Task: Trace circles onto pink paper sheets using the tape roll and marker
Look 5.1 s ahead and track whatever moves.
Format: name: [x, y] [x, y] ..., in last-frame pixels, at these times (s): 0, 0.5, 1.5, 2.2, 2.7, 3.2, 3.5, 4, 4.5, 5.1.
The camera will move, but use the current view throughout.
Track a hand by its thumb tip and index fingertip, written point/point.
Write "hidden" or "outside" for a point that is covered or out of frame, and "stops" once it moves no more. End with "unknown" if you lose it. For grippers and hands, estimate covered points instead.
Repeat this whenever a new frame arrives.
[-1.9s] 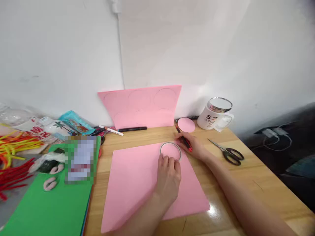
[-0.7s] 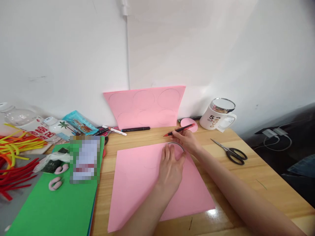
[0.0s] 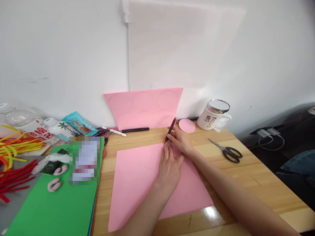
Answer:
black marker with red ends: [170, 130] [175, 129] [193, 136] [206, 155] [206, 177] [202, 175] [199, 181] [189, 187] [193, 184] [186, 186]
left hand: [176, 160]/[182, 154] [176, 161]/[182, 154] [175, 159]/[181, 158] [181, 157]/[182, 158] [178, 159]/[183, 156] [177, 160]/[182, 157] [177, 160]/[181, 160] [177, 160]/[181, 159] [177, 159]/[180, 161] [176, 161]/[182, 156]
right hand: [167, 134]/[167, 129] [171, 133]/[172, 129] [184, 137]/[192, 137] [196, 156]/[201, 155] [196, 171]/[191, 165] [192, 169]/[188, 165] [190, 175]/[185, 172] [182, 182]/[173, 178] [186, 181]/[176, 174] [184, 184]/[170, 173]

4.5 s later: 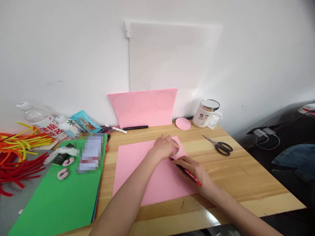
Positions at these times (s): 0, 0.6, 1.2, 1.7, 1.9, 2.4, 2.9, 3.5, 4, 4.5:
black marker with red ends: [186, 171] [179, 173] [181, 174] [190, 129] [183, 116] [152, 139] [152, 140] [158, 128] [169, 125] [182, 131]
left hand: [173, 152]/[176, 154] [172, 153]/[177, 150] [173, 151]/[176, 150] [175, 158]/[178, 147] [174, 159]/[178, 147] [178, 151]/[179, 144] [175, 154]/[176, 147] [175, 158]/[177, 150] [176, 155]/[178, 147] [170, 156]/[177, 150]
right hand: [179, 169]/[171, 164] [178, 172]/[166, 163] [182, 174]/[169, 166] [185, 134]/[185, 132] [175, 123]/[176, 121] [155, 144]/[150, 141] [155, 144]/[152, 142] [158, 133]/[157, 129] [167, 129]/[168, 126] [179, 131]/[180, 132]

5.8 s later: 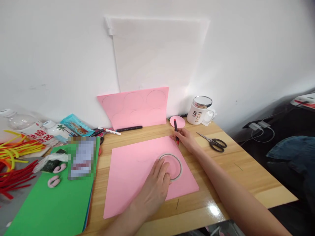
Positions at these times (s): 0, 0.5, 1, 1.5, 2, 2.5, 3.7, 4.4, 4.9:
thin tape roll: [170, 167] [174, 173] stops
black marker with red ends: [176, 132] [176, 132] [176, 132] [176, 132] [176, 131] [176, 132] [163, 142] [167, 142] [189, 146]
left hand: [168, 178]/[168, 181] [172, 186]/[173, 184] [169, 184]/[173, 186] [173, 183]/[173, 185] [173, 182]/[173, 185] [175, 182]/[175, 178] [172, 181]/[184, 176] [173, 181]/[183, 179] [175, 180]/[183, 180]
right hand: [173, 133]/[175, 133] [173, 132]/[175, 132] [173, 132]/[174, 133] [172, 132]/[174, 132] [172, 132]/[174, 133] [172, 131]/[174, 133] [160, 146]/[163, 143] [163, 147]/[166, 142] [183, 150]/[189, 145]

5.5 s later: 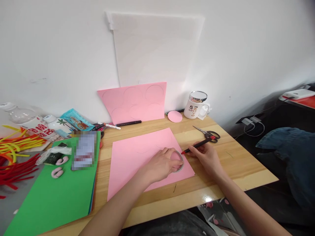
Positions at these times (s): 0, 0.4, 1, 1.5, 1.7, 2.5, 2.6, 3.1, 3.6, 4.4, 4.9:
black marker with red ends: [198, 145] [207, 169] [200, 197] [195, 194] [200, 191] [193, 197] [189, 197] [181, 197] [212, 175] [152, 144] [150, 151]
left hand: [178, 169]/[179, 169] [177, 167]/[178, 170] [179, 169]/[182, 167] [179, 168]/[182, 167] [179, 168]/[180, 168] [177, 170]/[182, 165] [177, 170]/[182, 165] [177, 171]/[182, 166] [176, 167]/[179, 167] [173, 175]/[182, 162] [174, 174]/[179, 168]
right hand: [189, 146]/[194, 147] [191, 162]/[194, 164] [185, 190]/[186, 189] [183, 187]/[181, 189] [187, 186]/[187, 188] [182, 192]/[175, 186] [179, 191]/[173, 183] [176, 189]/[167, 180] [194, 173]/[192, 173] [152, 150]/[148, 148] [151, 157]/[151, 157]

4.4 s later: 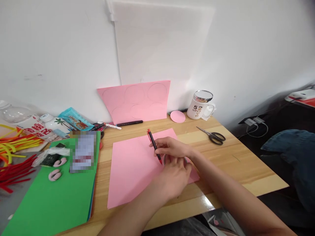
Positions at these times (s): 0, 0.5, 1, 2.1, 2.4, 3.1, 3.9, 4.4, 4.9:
thin tape roll: [174, 164] [175, 166] [175, 162] [175, 162] [175, 162] [154, 171] [147, 172] stops
black marker with red ends: [155, 146] [153, 153] [157, 142] [171, 136] [169, 133] [169, 135] stops
left hand: [176, 179]/[186, 165] [178, 178]/[183, 172] [178, 173]/[187, 165] [174, 176]/[181, 170] [174, 174]/[178, 171] [149, 183]/[154, 189] [145, 185]/[147, 187] [145, 185]/[147, 187] [146, 183]/[148, 178]
right hand: [155, 153]/[150, 150] [154, 160]/[154, 160] [157, 147]/[162, 148] [171, 140]/[170, 139] [165, 134]/[165, 134] stops

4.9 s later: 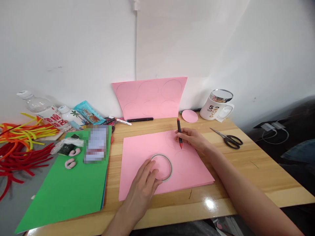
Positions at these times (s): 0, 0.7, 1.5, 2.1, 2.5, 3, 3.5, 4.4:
black marker with red ends: [180, 134] [174, 133] [165, 140] [186, 149] [196, 158] [194, 164] [198, 191] [184, 206]
left hand: [158, 179]/[160, 174] [161, 175]/[170, 171] [165, 177]/[170, 171] [167, 178]/[169, 174] [168, 177]/[170, 176] [166, 178]/[169, 178] [166, 177]/[172, 176] [165, 176]/[168, 175]
right hand: [178, 134]/[175, 133] [170, 134]/[171, 136] [159, 143]/[163, 143] [178, 151]/[183, 150] [189, 155]/[186, 157] [184, 161]/[184, 164] [185, 185]/[185, 186] [177, 206]/[168, 199]

